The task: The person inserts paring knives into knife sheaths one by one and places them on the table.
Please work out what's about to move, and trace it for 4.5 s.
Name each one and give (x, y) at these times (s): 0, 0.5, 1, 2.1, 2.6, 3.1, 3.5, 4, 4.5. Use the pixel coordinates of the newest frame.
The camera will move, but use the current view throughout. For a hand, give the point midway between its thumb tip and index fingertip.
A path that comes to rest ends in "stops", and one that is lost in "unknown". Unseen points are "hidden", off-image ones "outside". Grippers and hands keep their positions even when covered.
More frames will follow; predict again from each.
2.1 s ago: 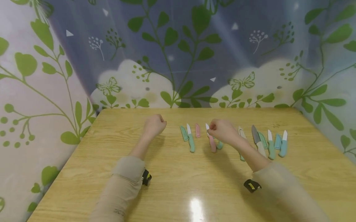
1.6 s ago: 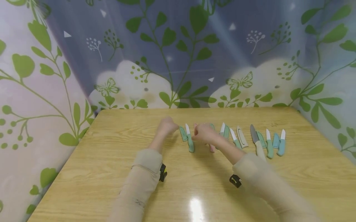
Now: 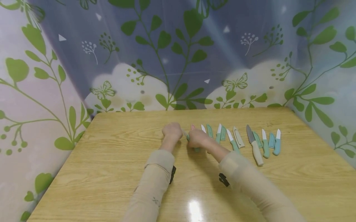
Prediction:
mint green paring knife: (189, 139) (191, 133) (187, 135) (184, 137) (185, 135) (186, 134) (187, 133) (187, 131) (187, 130)
mint green knife sheath: (177, 128) (172, 122) (166, 113) (170, 113) (173, 113) (176, 113) (178, 112) (180, 113) (181, 114)
left hand: (177, 132) (169, 125) (168, 114) (173, 113) (176, 114) (178, 115) (180, 114) (182, 114) (184, 116)
right hand: (192, 142) (195, 139) (191, 142) (187, 144) (188, 141) (189, 140) (188, 138) (188, 136) (189, 135)

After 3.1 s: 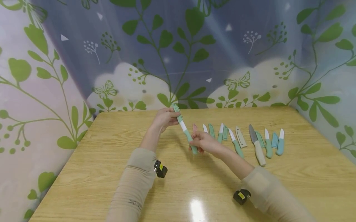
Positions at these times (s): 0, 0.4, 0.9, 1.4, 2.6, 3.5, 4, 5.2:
mint green paring knife: (187, 134) (188, 132) (189, 131) (189, 130) (202, 123) (254, 114) (267, 118) hidden
mint green knife sheath: (177, 112) (179, 112) (181, 112) (183, 113) (190, 110) (245, 101) (261, 108) hidden
left hand: (180, 114) (182, 114) (184, 114) (185, 115) (194, 113) (191, 131) (195, 133) (194, 131)
right hand: (190, 140) (190, 138) (190, 136) (191, 135) (208, 131) (252, 123) (265, 125) unknown

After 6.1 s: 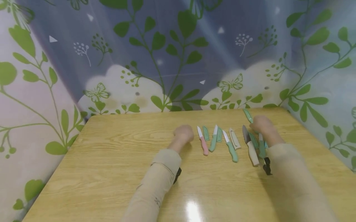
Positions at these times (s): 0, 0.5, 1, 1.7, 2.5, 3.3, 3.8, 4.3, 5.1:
pink paring knife: (203, 141) (203, 141) (203, 141) (201, 141) (193, 132) (189, 135) (188, 135) (190, 134) (192, 133)
pink knife sheath: hidden hidden (194, 133) (187, 123) (171, 110) (172, 110) (174, 111) (178, 112) (184, 115)
left hand: (189, 133) (192, 133) (193, 134) (185, 130) (174, 111) (176, 112) (178, 113) (182, 115) (187, 119)

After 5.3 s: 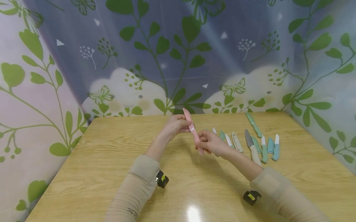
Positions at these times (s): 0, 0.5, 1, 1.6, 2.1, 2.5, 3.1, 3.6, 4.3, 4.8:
pink paring knife: (196, 136) (200, 130) (209, 128) (229, 122) (243, 121) (243, 124) (240, 126) stops
pink knife sheath: (188, 118) (189, 114) (195, 115) (220, 107) (237, 110) (239, 117) stops
mint green knife sheath: (208, 134) (208, 134) (208, 134) (208, 134) hidden hidden hidden hidden (211, 135) (204, 128)
left hand: (191, 122) (193, 118) (200, 118) (203, 133) (207, 137) (209, 138) (208, 139) (206, 139) (204, 140) (199, 133)
right hand: (196, 140) (200, 136) (210, 134) (227, 127) (240, 123) (240, 127) (238, 132) unknown

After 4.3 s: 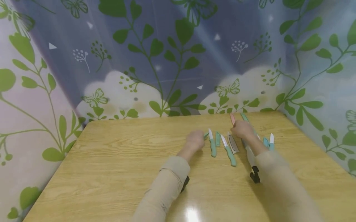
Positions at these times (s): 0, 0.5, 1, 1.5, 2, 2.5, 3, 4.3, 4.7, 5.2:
mint green paring knife: (212, 142) (212, 142) (211, 142) (210, 144) (207, 144) (203, 142) (196, 145) (194, 144) (192, 144) (191, 144)
mint green knife sheath: (206, 136) (199, 129) (192, 128) (187, 128) (182, 126) (178, 123) (177, 122) (181, 122) stops
left hand: (200, 141) (195, 134) (190, 132) (186, 132) (183, 126) (180, 122) (179, 121) (183, 122) stops
right hand: (231, 129) (215, 135) (212, 145) (211, 146) (212, 148) (204, 147) (199, 150) (195, 150) (193, 150) (192, 149)

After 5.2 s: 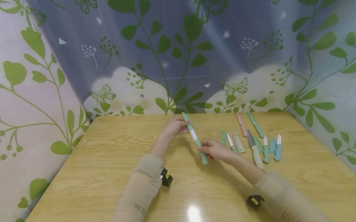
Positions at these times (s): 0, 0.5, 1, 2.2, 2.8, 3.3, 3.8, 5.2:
mint green paring knife: (197, 142) (197, 142) (198, 141) (204, 137) (211, 130) (226, 122) (232, 123) (228, 125)
mint green knife sheath: (187, 121) (188, 122) (191, 123) (194, 123) (198, 122) (212, 110) (221, 116) (224, 117)
left hand: (189, 122) (190, 123) (192, 124) (196, 124) (201, 123) (207, 123) (218, 137) (218, 141)
right hand: (198, 148) (197, 148) (197, 145) (203, 144) (215, 135) (227, 127) (234, 121) (229, 130)

